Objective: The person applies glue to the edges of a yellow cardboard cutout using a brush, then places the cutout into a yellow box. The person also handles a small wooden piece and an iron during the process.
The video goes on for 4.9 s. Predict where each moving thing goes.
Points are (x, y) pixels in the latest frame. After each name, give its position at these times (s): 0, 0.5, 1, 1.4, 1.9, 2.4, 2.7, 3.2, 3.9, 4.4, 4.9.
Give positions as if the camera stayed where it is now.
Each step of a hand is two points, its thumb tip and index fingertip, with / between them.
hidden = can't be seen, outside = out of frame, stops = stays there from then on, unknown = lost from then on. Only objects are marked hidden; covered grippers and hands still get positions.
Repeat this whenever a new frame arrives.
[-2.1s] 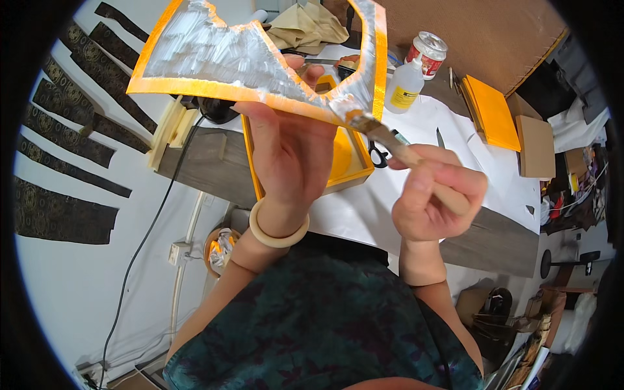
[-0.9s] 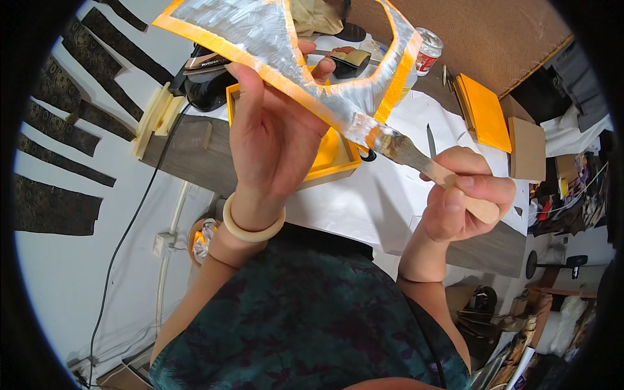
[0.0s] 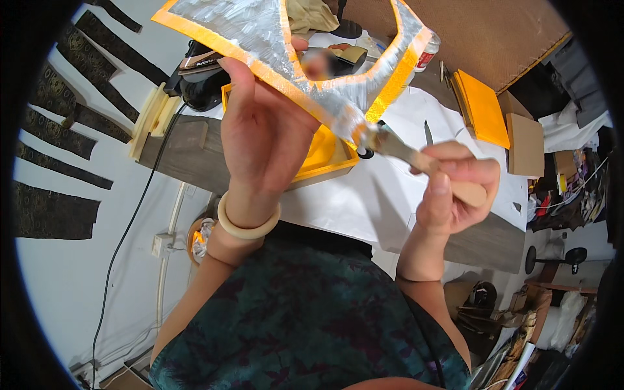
yellow-edged cardboard cutout: (297, 47) (324, 61) (335, 72) (332, 73) (332, 63) (339, 50) (331, 45) (310, 44) (291, 47) (301, 50) (306, 47)
wooden-handled glue brush: (411, 158) (420, 155) (406, 135) (410, 139) (448, 85) (378, 145) (450, 137) (440, 129) (392, 182) (392, 183) (410, 172)
left hand: (216, 67)/(281, 24) (248, 47)/(302, 38) (254, 44)/(310, 38) (257, 46)/(312, 40) (268, 35)/(317, 33) (295, 26)/(334, 38) (264, 29)/(311, 27) (228, 49)/(283, 18) (210, 53)/(267, 14) (220, 52)/(273, 17) (218, 47)/(266, 22)
right hand: (438, 176)/(452, 168) (462, 164)/(464, 142) (445, 136)/(447, 121) (449, 133)/(449, 116) (437, 112)/(437, 95) (396, 152)/(387, 141) (426, 157)/(425, 139) (442, 152)/(449, 141) (395, 184)/(407, 187) (395, 188)/(408, 195) (416, 175)/(430, 185)

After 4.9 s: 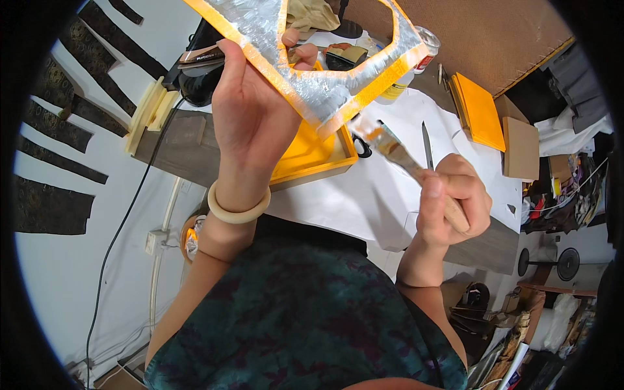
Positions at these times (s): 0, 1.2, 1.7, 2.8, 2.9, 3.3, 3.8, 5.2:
yellow-edged cardboard cutout: (312, 44) (323, 61) (317, 64) (314, 54) (311, 55) (322, 36) (323, 46) (309, 19)
wooden-handled glue brush: (411, 169) (434, 134) (407, 182) (411, 138) (417, 150) (505, 101) (439, 38) (438, 30)
left hand: (223, 41)/(273, 18) (230, 45)/(296, 26) (228, 45)/(288, 25) (227, 46)/(277, 33) (224, 47)/(274, 33) (218, 52)/(270, 30) (229, 51)/(290, 35) (220, 56)/(273, 49)
right hand: (418, 172)/(431, 182) (438, 138)/(448, 143) (401, 182)/(415, 184) (431, 153)/(439, 166) (435, 157)/(440, 169) (481, 109)/(479, 92) (402, 65)/(418, 61) (444, 29)/(449, 29)

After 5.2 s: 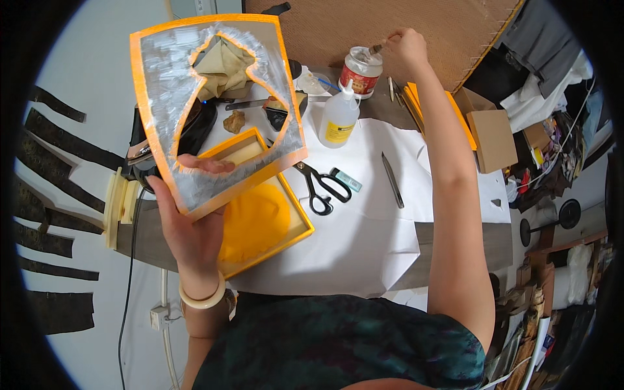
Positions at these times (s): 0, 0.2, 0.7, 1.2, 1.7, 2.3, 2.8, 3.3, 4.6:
yellow-edged cardboard cutout: (219, 107) (216, 103) (202, 109) (201, 143) (193, 160) (200, 165) (205, 172) (209, 170) (213, 167)
wooden-handled glue brush: (380, 46) (372, 52) (402, 37) (334, 204) (299, 264) (278, 273) (321, 241) (367, 229) (348, 242)
left hand: (148, 179)/(191, 161) (144, 178)/(185, 161) (138, 183)/(171, 163) (142, 194)/(180, 167) (140, 209)/(179, 180) (141, 209)/(178, 184) (140, 217)/(167, 195) (133, 219)/(163, 206) (139, 219)/(163, 207)
right hand: (385, 43)/(391, 40) (370, 54)/(372, 49) (413, 31)/(413, 37) (351, 210)/(372, 199) (292, 264)/(317, 266) (287, 279)/(306, 286) (356, 262)/(363, 258) (389, 264)/(391, 249) (373, 263)/(375, 262)

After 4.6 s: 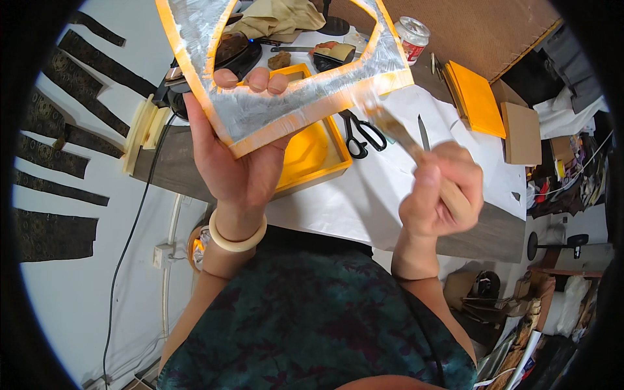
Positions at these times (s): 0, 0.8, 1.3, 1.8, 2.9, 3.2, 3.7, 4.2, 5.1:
yellow-edged cardboard cutout: (283, 57) (287, 61) (273, 64) (270, 62) (292, 61) (289, 57) (286, 45) (293, 28) (276, 47)
wooden-handled glue brush: (405, 142) (349, 182) (335, 201) (376, 188) (415, 153) (498, 107) (436, 48) (407, 41) (395, 76)
left hand: (184, 100)/(222, 80) (198, 96)/(251, 76) (198, 98)/(259, 80) (188, 99)/(240, 79) (186, 103)/(215, 94) (182, 103)/(212, 101) (182, 103)/(229, 121) (152, 198)/(240, 47) (197, 71)/(250, 39)
right hand: (426, 168)/(428, 166) (341, 197)/(351, 191) (332, 208)/(341, 202) (391, 196)/(399, 190) (433, 164)/(431, 158) (503, 144)/(508, 126) (384, 76)/(406, 67) (348, 52)/(367, 73) (427, 98)/(432, 81)

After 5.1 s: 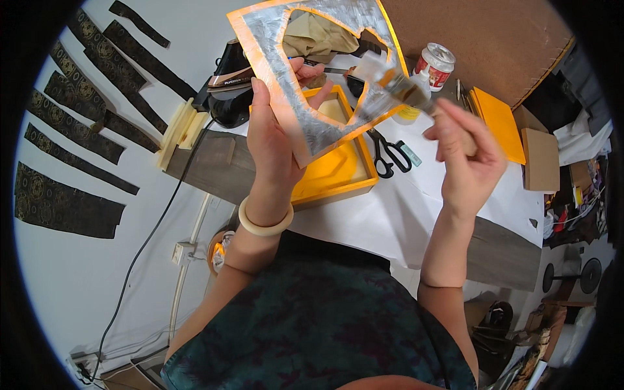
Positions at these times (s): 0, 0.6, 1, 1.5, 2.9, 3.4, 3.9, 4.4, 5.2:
yellow-edged cardboard cutout: (317, 68) (297, 67) (290, 63) (292, 63) (286, 89) (297, 90) (309, 93) (314, 93) (317, 92)
wooden-handled glue brush: (417, 99) (453, 46) (448, 48) (489, 52) (365, 208) (381, 191) (393, 192) (380, 198) (408, 187)
left hand: (247, 82)/(293, 59) (224, 96)/(258, 68) (224, 91)/(251, 64) (219, 97)/(256, 59) (218, 106)/(258, 58) (222, 101)/(259, 58) (229, 101)/(265, 60) (231, 103)/(267, 61) (233, 98)/(268, 56)
right hand: (444, 119)/(449, 104) (454, 38)/(461, 42) (448, 43)/(452, 47) (518, 64)/(509, 71) (375, 219)/(384, 204) (396, 209)/(411, 194) (398, 219)/(418, 209) (386, 226)/(405, 219) (419, 214)/(438, 202)

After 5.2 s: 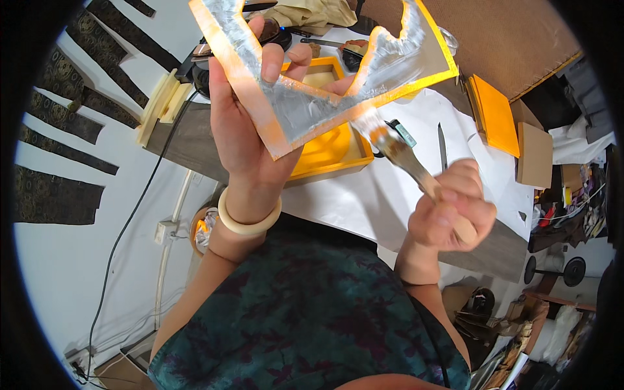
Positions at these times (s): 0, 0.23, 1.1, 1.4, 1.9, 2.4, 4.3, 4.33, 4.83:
yellow-edged cardboard cutout: (320, 58) (322, 59) (328, 52) (332, 53) (322, 50) (329, 56) (353, 14) (350, 12) (307, 12)
wooden-handled glue brush: (417, 174) (419, 178) (462, 171) (427, 168) (489, 133) (443, 146) (467, 116) (469, 115) (460, 34)
left hand: (220, 61)/(265, 16) (221, 62)/(265, 17) (226, 63)/(265, 23) (229, 63)/(265, 25) (221, 64)/(265, 24) (214, 67)/(253, 26) (295, 69)/(336, 26) (288, 66)/(331, 24) (222, 62)/(258, 23)
right hand: (428, 205)/(449, 193) (427, 211)/(449, 195) (466, 196)/(480, 185) (437, 199)/(452, 189) (489, 168)/(502, 151) (455, 164)/(467, 171) (444, 112)/(431, 102) (449, 114)/(437, 102) (463, 32)/(465, 30)

